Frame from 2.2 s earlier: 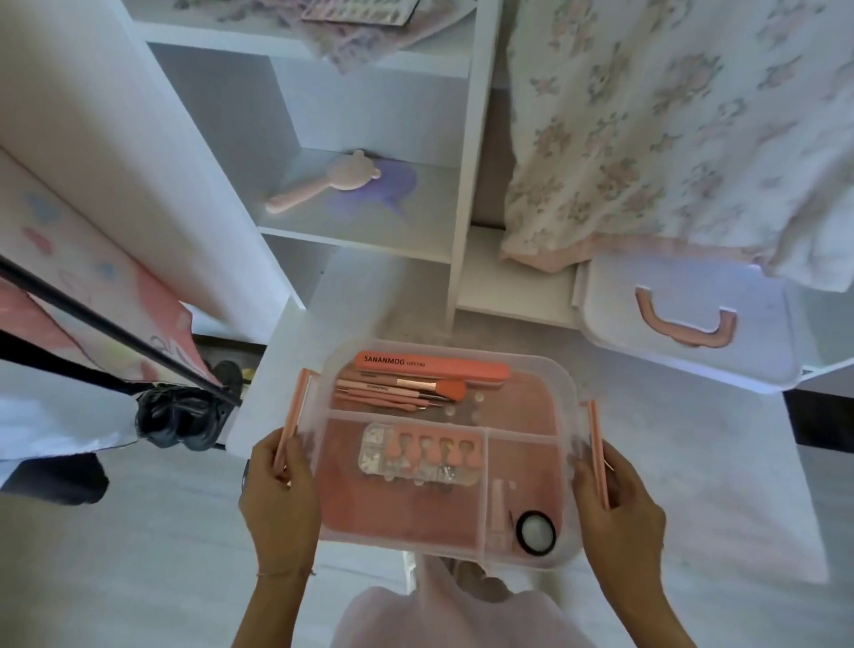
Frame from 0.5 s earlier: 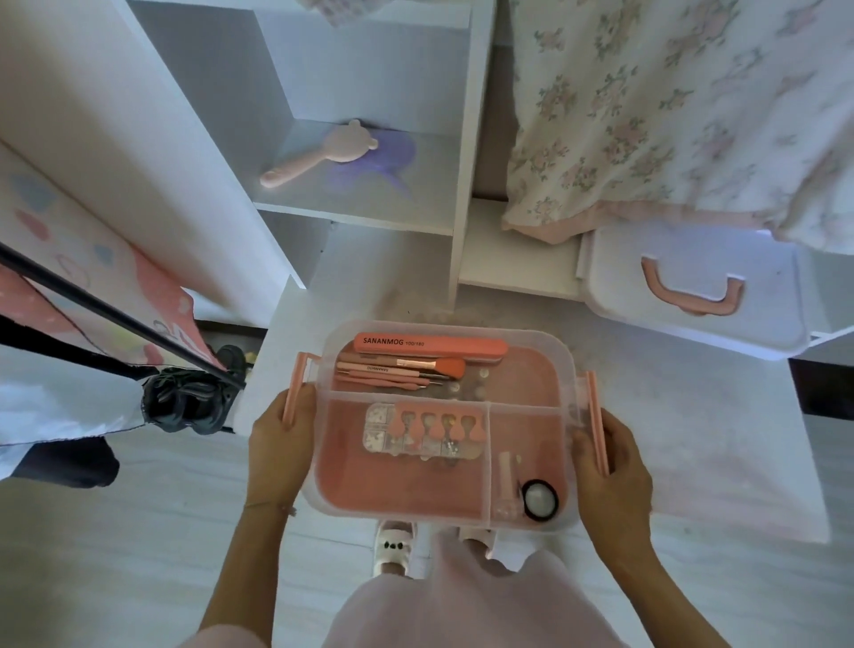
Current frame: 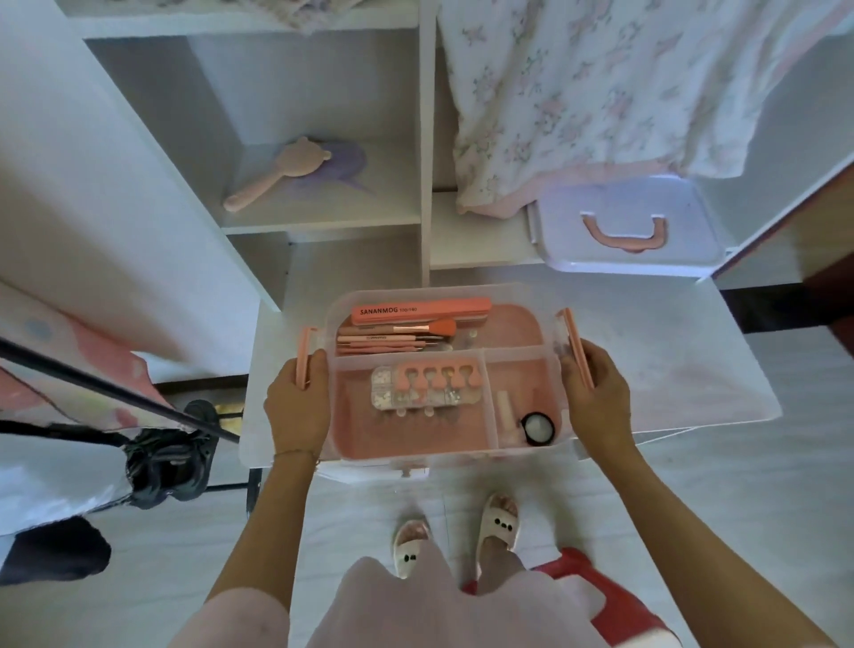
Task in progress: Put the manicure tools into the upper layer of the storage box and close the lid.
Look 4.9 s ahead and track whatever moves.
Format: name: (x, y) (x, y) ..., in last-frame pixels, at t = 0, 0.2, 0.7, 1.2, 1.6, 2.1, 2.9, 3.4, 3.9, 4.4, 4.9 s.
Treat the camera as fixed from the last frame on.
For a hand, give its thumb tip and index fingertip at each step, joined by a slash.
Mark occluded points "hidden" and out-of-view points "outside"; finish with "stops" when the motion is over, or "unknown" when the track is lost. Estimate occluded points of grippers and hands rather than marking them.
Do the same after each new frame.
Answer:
clear storage box tray with pink latches and manicure tools: (443, 371) (443, 368) (449, 363) (451, 362) (448, 361) (459, 359) (424, 360) (415, 363) (403, 362) (420, 365) (435, 366)
left hand: (315, 352)/(325, 377) (319, 349)/(302, 339) (557, 361)/(536, 316) (581, 355)/(559, 315) (585, 354)/(557, 316) (426, 337)/(435, 319) (258, 407)/(283, 403) (324, 398)/(341, 395) (299, 386)/(323, 368) (296, 388)/(293, 366) (400, 328)/(402, 305)
right hand: (563, 352)/(563, 341) (561, 347)/(562, 332) (610, 365)/(595, 351) (577, 389)/(559, 360) (569, 394)/(559, 356) (554, 345)/(538, 318) (301, 361)/(324, 333) (320, 353)/(325, 339) (315, 353)/(316, 343) (368, 351)/(347, 324) (532, 336)/(552, 297)

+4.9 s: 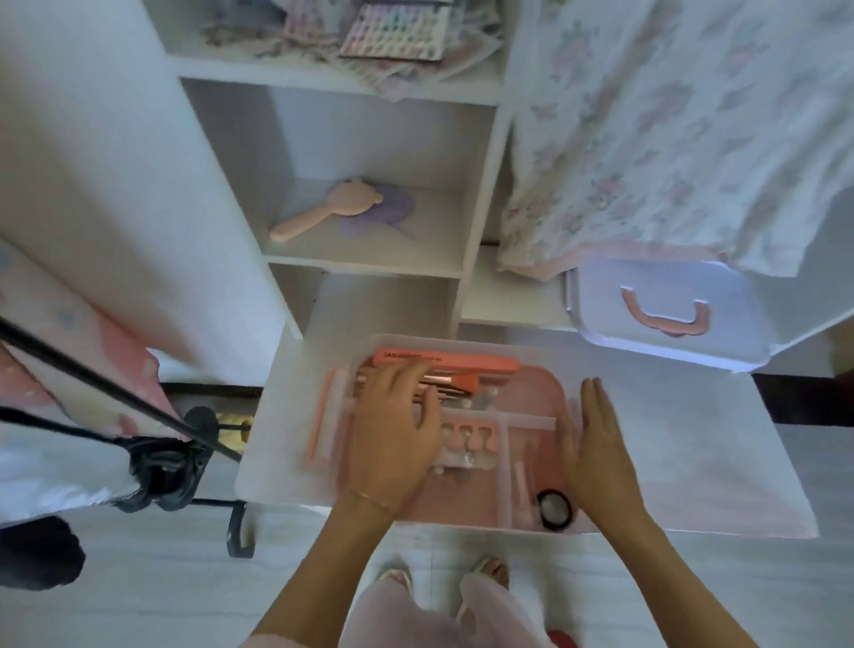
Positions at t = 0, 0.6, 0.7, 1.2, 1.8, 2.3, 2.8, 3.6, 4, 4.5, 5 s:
clear storage box tray with pink latches and manicure tools: (456, 430) (451, 432) (452, 430) (458, 428) (454, 425) (482, 423) (482, 423) hidden hidden hidden hidden
white box lid with pink handle: (667, 310) (667, 310) (663, 307) (659, 308) (678, 344) (673, 368) (483, 390) (465, 427) (470, 429) (473, 426) (475, 424)
left hand: (428, 387)/(432, 362) (577, 350)/(551, 350) (575, 351)/(552, 352) (584, 346)/(554, 360) (573, 345)/(550, 357) (539, 305)/(553, 295) (344, 365)/(364, 360) (336, 396)/(329, 369) (337, 398)/(331, 371) (344, 403)/(329, 386) (345, 404)/(327, 381)
right hand: (561, 413)/(586, 374) (672, 332)/(670, 304) (660, 330)/(663, 300) (662, 326)/(661, 298) (707, 305)/(686, 314) (726, 302)/(717, 340) (499, 335)/(481, 344) (478, 374)/(469, 376) (451, 441)/(443, 410) (403, 449)/(399, 396) (400, 446)/(395, 388)

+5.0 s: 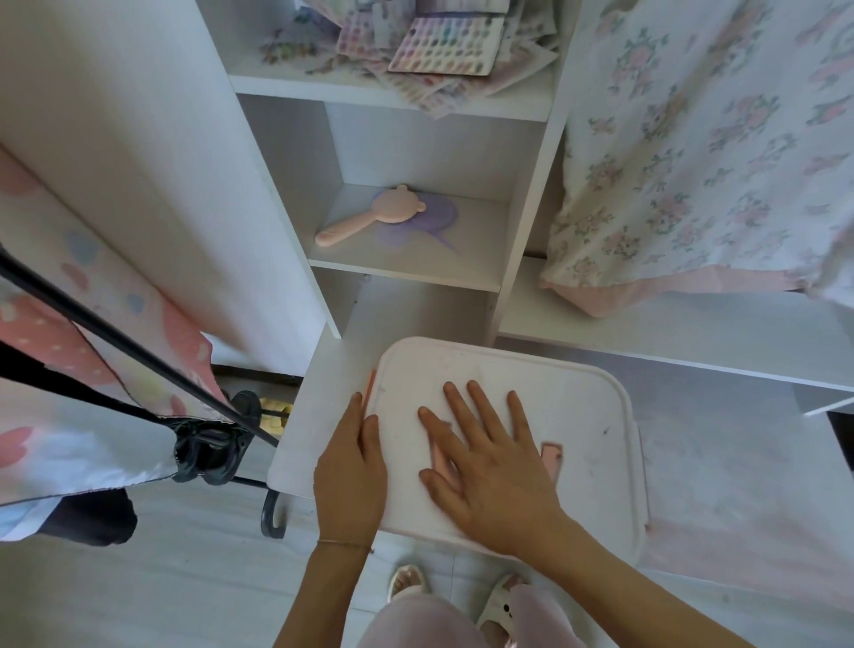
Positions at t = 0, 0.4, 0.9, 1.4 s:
left hand: (372, 414)/(357, 388) (483, 414)/(461, 371) (605, 443)/(581, 376) (606, 450)/(584, 381)
right hand: (422, 464)/(422, 402) (537, 456)/(537, 418) (655, 446)/(624, 458) (640, 444)/(622, 438)

